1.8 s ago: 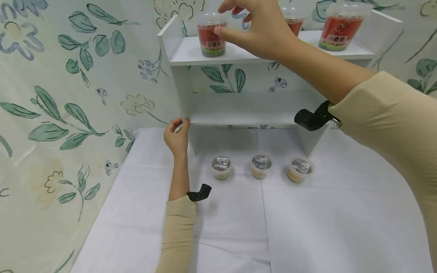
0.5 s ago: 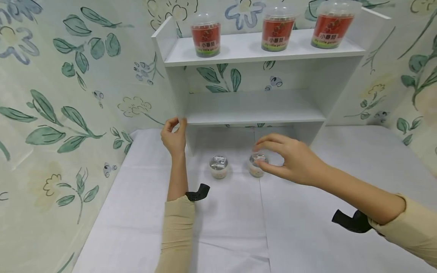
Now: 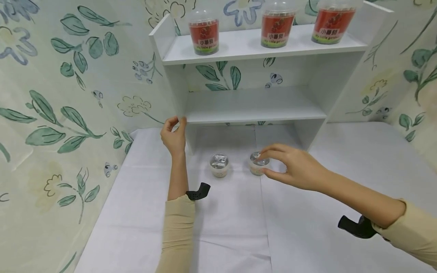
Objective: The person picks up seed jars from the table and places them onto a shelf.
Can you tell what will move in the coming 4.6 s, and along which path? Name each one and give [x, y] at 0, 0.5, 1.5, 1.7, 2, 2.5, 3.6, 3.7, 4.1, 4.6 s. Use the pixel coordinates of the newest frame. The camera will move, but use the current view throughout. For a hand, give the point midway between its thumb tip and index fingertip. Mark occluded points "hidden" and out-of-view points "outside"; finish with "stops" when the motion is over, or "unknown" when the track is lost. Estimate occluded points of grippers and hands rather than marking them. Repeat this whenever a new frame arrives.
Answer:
small yellow-label seed jar: [296, 167] [296, 167] [297, 165] [297, 165] [297, 166] [298, 166] [308, 151] [309, 148] [308, 126] [306, 107]
right hand: [266, 167] [293, 161] [295, 162] [295, 163] [295, 164] [296, 164] [308, 149] [309, 146] [306, 124] [304, 99]

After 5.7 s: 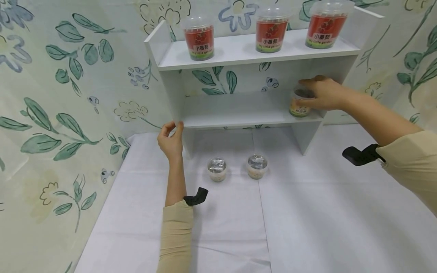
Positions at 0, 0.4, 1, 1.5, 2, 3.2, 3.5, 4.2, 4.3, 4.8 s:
right hand: [301, 89] [307, 76] [304, 108] [295, 144] [280, 154] [253, 165] [255, 163] stops

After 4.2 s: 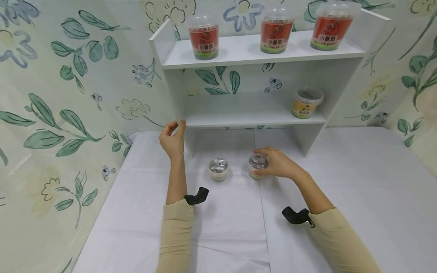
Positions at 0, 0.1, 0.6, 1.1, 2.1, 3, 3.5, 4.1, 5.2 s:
small yellow-label seed jar: [258, 166] [258, 166] [259, 166] [267, 158] [279, 125] [266, 102] stops
right hand: [257, 163] [258, 163] [259, 163] [266, 156] [279, 118] [265, 95] [265, 93] [263, 99] [245, 148]

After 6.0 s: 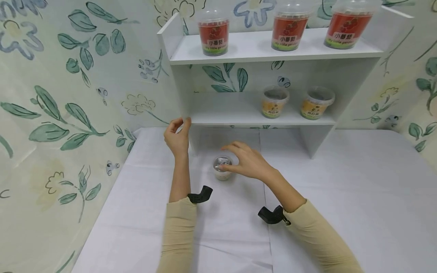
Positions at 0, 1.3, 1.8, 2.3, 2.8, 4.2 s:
small yellow-label seed jar: [223, 168] [223, 168] [229, 163] [234, 149] [233, 135] [218, 104]
right hand: [224, 160] [223, 167] [229, 162] [234, 149] [234, 130] [220, 97]

